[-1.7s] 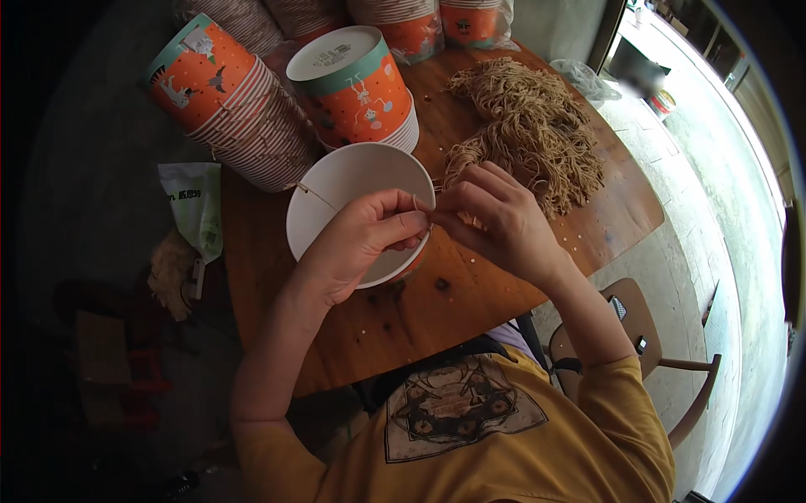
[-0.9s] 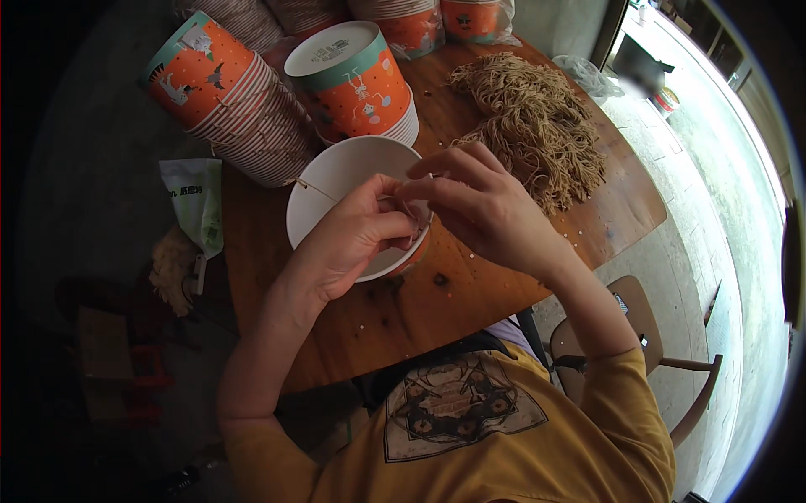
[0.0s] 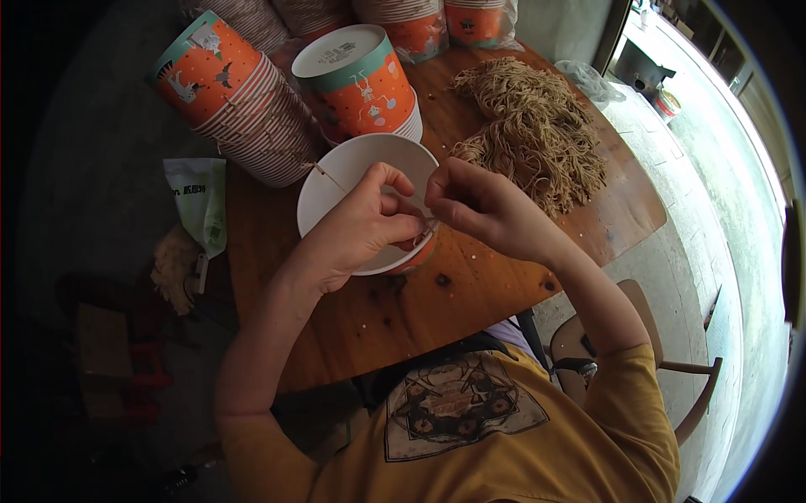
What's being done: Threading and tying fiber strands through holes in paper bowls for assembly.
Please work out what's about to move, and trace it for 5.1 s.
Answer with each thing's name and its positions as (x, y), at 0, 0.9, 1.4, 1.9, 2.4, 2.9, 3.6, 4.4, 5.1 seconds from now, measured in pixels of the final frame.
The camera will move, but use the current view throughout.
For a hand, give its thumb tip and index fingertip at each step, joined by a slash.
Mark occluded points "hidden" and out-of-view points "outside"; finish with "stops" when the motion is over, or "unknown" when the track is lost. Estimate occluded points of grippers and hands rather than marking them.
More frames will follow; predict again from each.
tan fiber strand: (338, 185) (343, 181) (343, 179) (344, 182) (344, 184) (345, 181) (343, 180) (345, 173) (352, 171)
left hand: (419, 222)/(409, 193) (412, 217)/(416, 182) (398, 223)/(403, 201) (413, 225)/(410, 214) (417, 225)/(411, 219) (419, 223)/(411, 215) (421, 218)/(410, 180) (427, 207)/(406, 178) (432, 220)/(416, 183)
right hand: (436, 215)/(433, 205) (431, 230)/(441, 218) (436, 228)/(445, 220) (437, 229)/(446, 222) (438, 231)/(446, 222) (435, 233)/(445, 225) (442, 224)/(448, 213) (452, 233)/(448, 222) (439, 224)/(442, 208)

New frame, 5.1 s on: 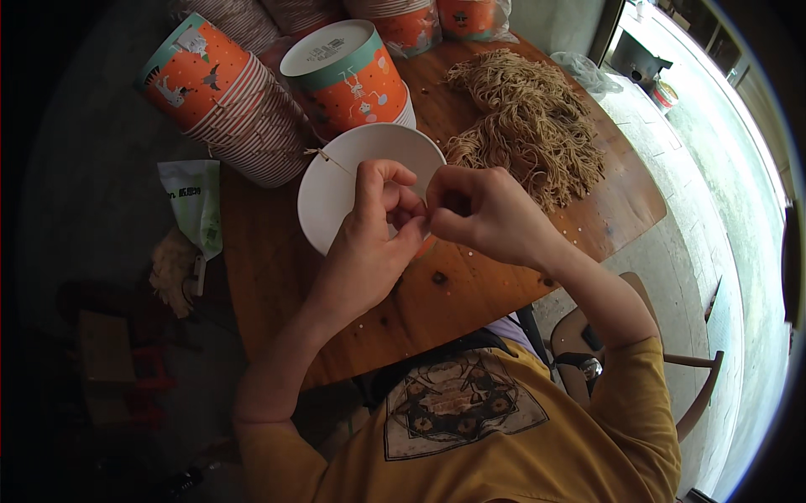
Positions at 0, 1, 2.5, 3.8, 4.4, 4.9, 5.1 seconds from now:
tan fiber strand: (344, 170) (352, 166) (358, 168) (371, 176) stops
left hand: (428, 218)/(410, 181) (421, 218)/(407, 186) (423, 224)/(420, 194) (434, 227)/(430, 218) (435, 228)/(430, 221) (430, 226)/(422, 220) (429, 227)/(420, 221)
right hand: (434, 223)/(437, 206) (450, 201)/(447, 214) (441, 238)/(440, 220) (458, 232)/(467, 206) (456, 230)/(462, 210) (460, 238)/(464, 227) (460, 243)/(464, 227)

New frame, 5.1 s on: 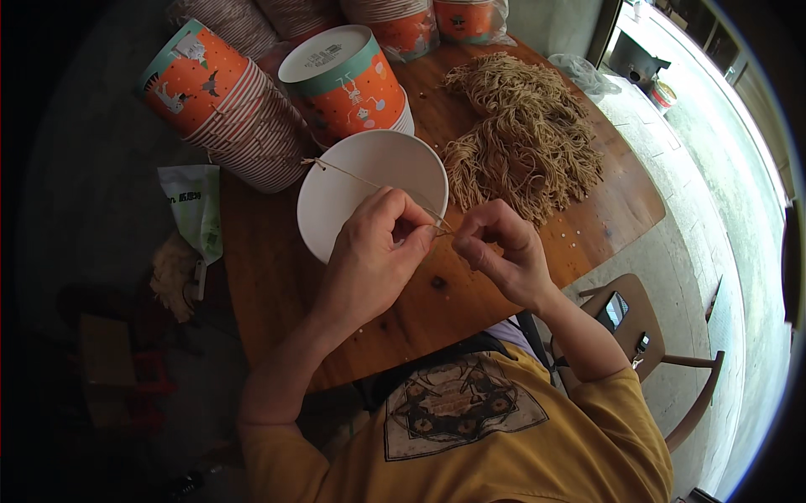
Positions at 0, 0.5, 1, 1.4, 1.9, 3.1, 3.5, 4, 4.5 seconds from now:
orange paper bowl with teal band: (371, 200) (372, 197) (363, 194) (367, 195) (376, 196) (363, 218) (319, 269) (219, 154) (107, 55)
tan fiber strand: (368, 181) (375, 185) (387, 183) (392, 176) (380, 177) (393, 225) (314, 226) hidden hidden
left hand: (426, 232)/(417, 227) (422, 240)/(416, 233) (400, 255)/(397, 240) (382, 267)/(385, 239) (389, 268)/(383, 261) (360, 262)/(364, 240) (214, 231)/(224, 199) (153, 201)/(151, 146) (108, 72)/(105, 53)
right hand: (457, 248)/(461, 232) (444, 249)/(449, 235) (455, 248)/(456, 235) (436, 269)/(434, 250) (396, 266)/(406, 253) (413, 203)/(419, 188) (405, 306)/(405, 243) (344, 121)/(349, 84) unknown

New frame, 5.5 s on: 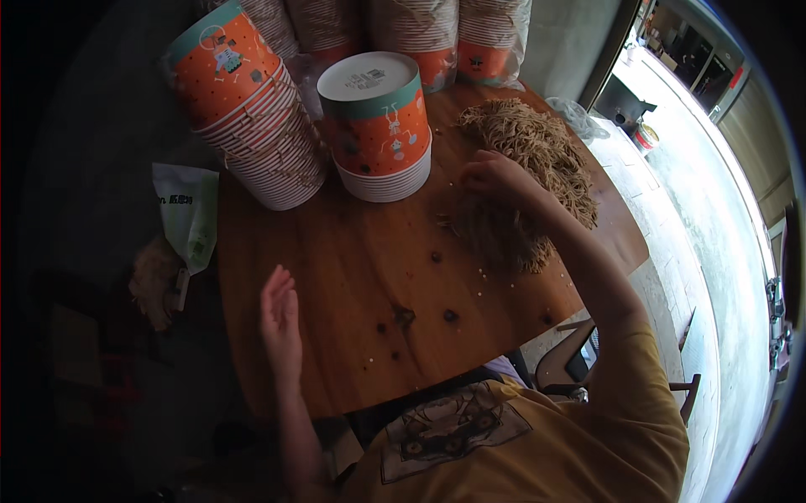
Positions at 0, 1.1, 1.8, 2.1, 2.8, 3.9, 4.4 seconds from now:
orange paper bowl with teal band: (374, 112) (377, 112) (363, 45) (331, 229) (384, 223) (393, 223) (395, 219)
tan fiber strand: hidden (452, 173) (462, 124) (463, 217) (451, 279) (471, 323) (453, 258)
left hand: (285, 291)/(277, 267) (328, 141)/(306, 122) (298, 32)/(253, 11) (285, 250)/(275, 136) (451, 235)/(456, 203) (357, 428)/(354, 417) (414, 274)/(424, 246)
right hand: (469, 184)/(467, 179) (453, 74)/(445, 81) (471, 0)/outside (475, 199)/(460, 212) (461, 291)/(447, 288) (387, 420)/(380, 413) (448, 276)/(454, 281)

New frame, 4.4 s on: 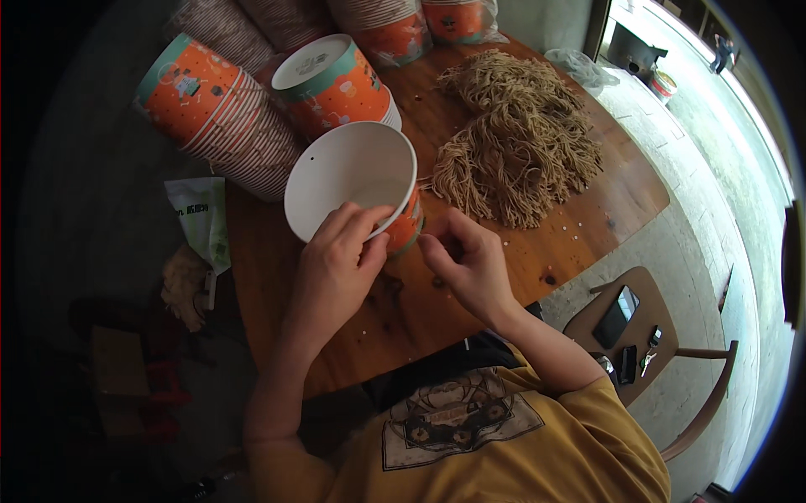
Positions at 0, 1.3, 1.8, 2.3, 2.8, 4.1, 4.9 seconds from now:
orange paper bowl with teal band: (355, 189) (353, 183) (343, 184) (355, 188) (355, 188) (393, 192) (383, 264)
tan fiber strand: (426, 220) hidden hidden (388, 192) (398, 188) (476, 223) (487, 275)
left hand: (382, 241)/(387, 211) (371, 217)/(380, 212) (367, 198)/(365, 204) (357, 146)/(361, 152) (399, 193)/(402, 193) (412, 274)/(418, 239) (437, 296)/(434, 283)
right hand: (422, 240)/(431, 244) (393, 224)/(398, 225) (383, 226)/(390, 221) (398, 194)/(401, 182) (415, 189)/(412, 174) (450, 243)/(441, 255) (449, 326)/(453, 316)

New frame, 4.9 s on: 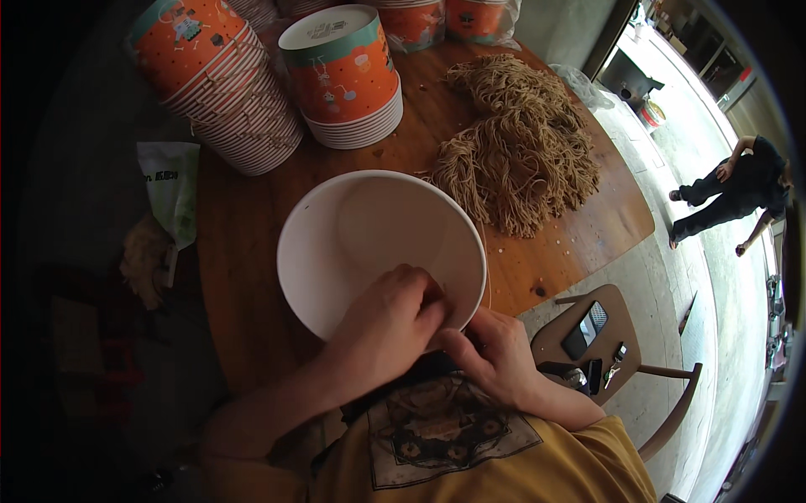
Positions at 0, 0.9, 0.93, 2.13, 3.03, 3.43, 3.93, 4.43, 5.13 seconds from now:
orange paper bowl with teal band: (380, 260) (360, 212) stops
tan fiber strand: (487, 283) (405, 216) (410, 214) hidden (420, 227) (424, 221) (437, 214) (447, 216) (448, 216)
left hand: (432, 300)/(430, 285) (383, 205)/(392, 204) (386, 201)/(395, 200) (414, 214)/(422, 205) (401, 225)/(410, 214) (413, 229)/(421, 227) (424, 216)/(436, 217) (431, 217)/(438, 219) (439, 219)/(444, 219)
right hand: (444, 333)/(446, 321) (446, 220)/(441, 199) (450, 223)/(446, 203) (400, 209)/(424, 192) (380, 212)/(404, 194) (350, 179)/(371, 160) (450, 227)/(462, 204) (433, 250)/(443, 250) (457, 226)/(454, 202)

